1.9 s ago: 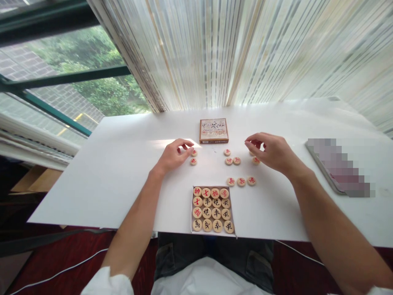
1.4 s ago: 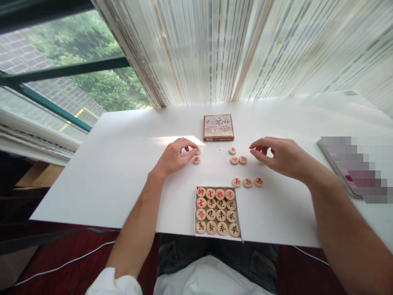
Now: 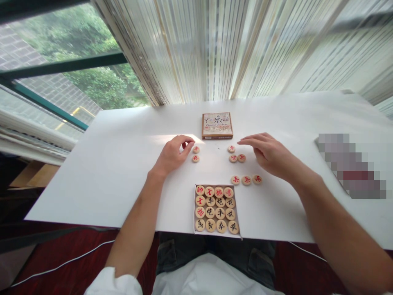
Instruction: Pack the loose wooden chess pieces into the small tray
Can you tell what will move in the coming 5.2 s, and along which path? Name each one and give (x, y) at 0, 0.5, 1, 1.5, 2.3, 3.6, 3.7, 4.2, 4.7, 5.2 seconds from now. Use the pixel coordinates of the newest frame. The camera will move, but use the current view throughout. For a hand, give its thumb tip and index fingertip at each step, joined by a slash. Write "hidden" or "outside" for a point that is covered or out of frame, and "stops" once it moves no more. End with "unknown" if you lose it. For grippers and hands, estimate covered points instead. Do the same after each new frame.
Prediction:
round wooden piece with red horse character: (262, 158) (262, 158) (262, 158) (261, 158) (225, 163) (222, 160) stops
left hand: (192, 144)/(193, 144) (196, 148)/(197, 148) (196, 150)/(195, 151) (197, 151)/(197, 151) (224, 166)/(220, 159) (222, 167)/(225, 157) stops
right hand: (255, 148)/(237, 145) (259, 145)/(243, 142) (260, 148)/(264, 149) (259, 159)/(265, 157) (227, 168)/(227, 164) (227, 167)/(225, 163) stops

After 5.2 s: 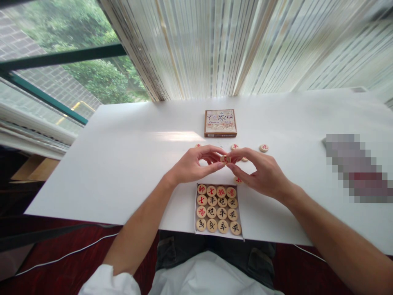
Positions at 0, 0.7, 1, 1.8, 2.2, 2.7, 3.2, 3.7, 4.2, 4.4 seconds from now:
round wooden piece with red horse character: (226, 159) (220, 155) (219, 156) (224, 158) (226, 164) (232, 156) (231, 151) (219, 208) (199, 226) (199, 226)
left hand: (225, 166)/(228, 155) (219, 159)/(222, 149) (219, 157)/(222, 152) (223, 163)/(223, 154) (226, 169)/(223, 161) (216, 156)/(214, 155) (197, 221)/(199, 206) (199, 232)/(200, 204) (198, 233)/(201, 209) (198, 233)/(201, 216)
right hand: (230, 166)/(228, 159) (255, 143)/(252, 139) (252, 145)/(249, 144) (232, 166)/(230, 158) (228, 171)/(224, 164) (234, 158)/(229, 155) (236, 155)/(229, 152) (227, 214)/(217, 214) (203, 228)/(200, 228) (202, 226)/(200, 230)

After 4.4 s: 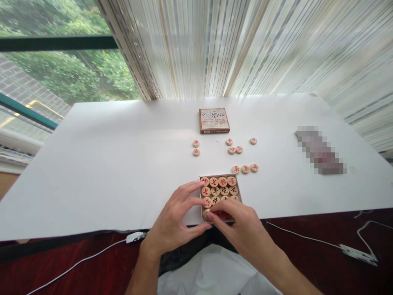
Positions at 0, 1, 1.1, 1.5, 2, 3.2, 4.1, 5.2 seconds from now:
round wooden piece with red chariot character: (196, 143) (196, 143) (196, 143) (196, 143) (196, 143) (196, 142) (215, 144) (222, 150)
left hand: (207, 222)/(208, 205) (205, 213)/(212, 206) (205, 213)/(212, 205) (205, 211)/(211, 202) (204, 209)/(209, 195) (199, 143)/(200, 140) (218, 150)/(213, 142) (222, 156)/(222, 149)
right hand: (210, 214)/(210, 218) (235, 212)/(221, 207) (239, 205)/(226, 196) (237, 197)/(224, 188) (242, 194)/(228, 182) (247, 130)/(239, 129) (233, 145)/(230, 141) (227, 153)/(227, 149)

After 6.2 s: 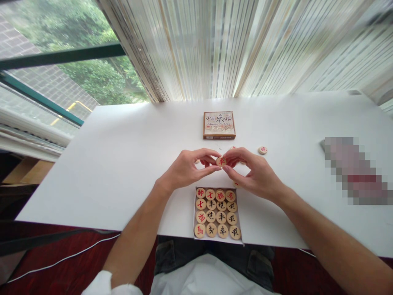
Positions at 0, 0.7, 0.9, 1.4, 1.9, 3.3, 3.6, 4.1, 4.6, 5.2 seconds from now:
round wooden piece with red chariot character: (221, 162) (221, 161) (221, 161) (222, 162) (223, 164) (233, 179) (220, 213) (214, 206) stops
left hand: (221, 169)/(221, 158) (221, 168)/(221, 158) (220, 167)/(221, 158) (220, 166)/(221, 158) (219, 166)/(219, 160) (223, 200)/(221, 187) (219, 199)/(220, 187) (217, 197)/(219, 188) stops
right hand: (223, 169)/(223, 161) (224, 169)/(224, 162) (224, 169)/(224, 162) (224, 170)/(223, 162) (223, 171)/(223, 163) (235, 186)/(233, 180) (223, 217)/(222, 219) (218, 208)/(214, 208) (217, 219)/(205, 207) (223, 217)/(211, 209)

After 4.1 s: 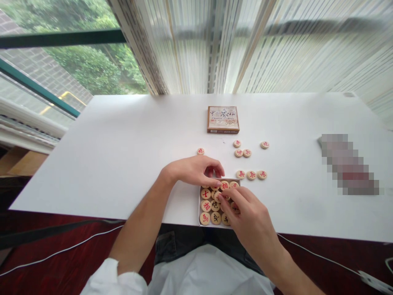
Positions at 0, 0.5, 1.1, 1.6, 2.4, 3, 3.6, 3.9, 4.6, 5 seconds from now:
round wooden piece with red cannon character: (265, 145) (265, 145) (265, 145) (265, 145) (252, 142) (236, 156) stops
left hand: (222, 187)/(223, 180) (220, 187)/(222, 179) (220, 186)/(222, 179) (224, 181)/(221, 178) (222, 196)/(223, 179) (235, 159)/(228, 153) (235, 165)/(232, 156) stops
right hand: (224, 197)/(219, 197) (223, 207)/(211, 196) (229, 205)/(218, 197) (263, 148)/(262, 139) (251, 148)/(248, 142) (236, 162)/(237, 154) stops

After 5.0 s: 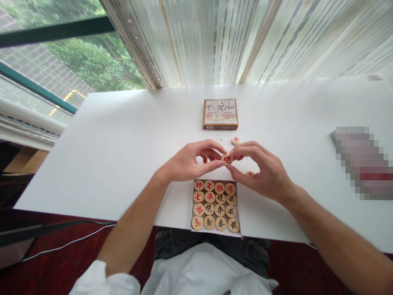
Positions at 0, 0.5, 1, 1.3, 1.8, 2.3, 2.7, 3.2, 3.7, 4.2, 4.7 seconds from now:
round wooden piece with red cannon character: (227, 159) (226, 159) (227, 159) (227, 160) (227, 160) (227, 159) (227, 159) (227, 157) (227, 158) (221, 150) (220, 147)
left hand: (225, 165)/(226, 155) (226, 166)/(225, 155) (225, 165)/(225, 155) (225, 166)/(226, 155) (225, 166)/(226, 155) (226, 163)/(225, 156) (224, 163)/(225, 156) (225, 163)/(224, 154) (224, 164)/(224, 155) (221, 154)/(218, 148) (222, 150)/(218, 145)
right hand: (231, 166)/(230, 158) (231, 167)/(230, 159) (230, 167)/(231, 159) (230, 167)/(229, 160) (231, 167)/(228, 160) (232, 166)/(227, 159) (231, 165)/(227, 160) (231, 165)/(227, 158) (232, 164)/(227, 158) (251, 146)/(247, 138) (234, 161)/(232, 146)

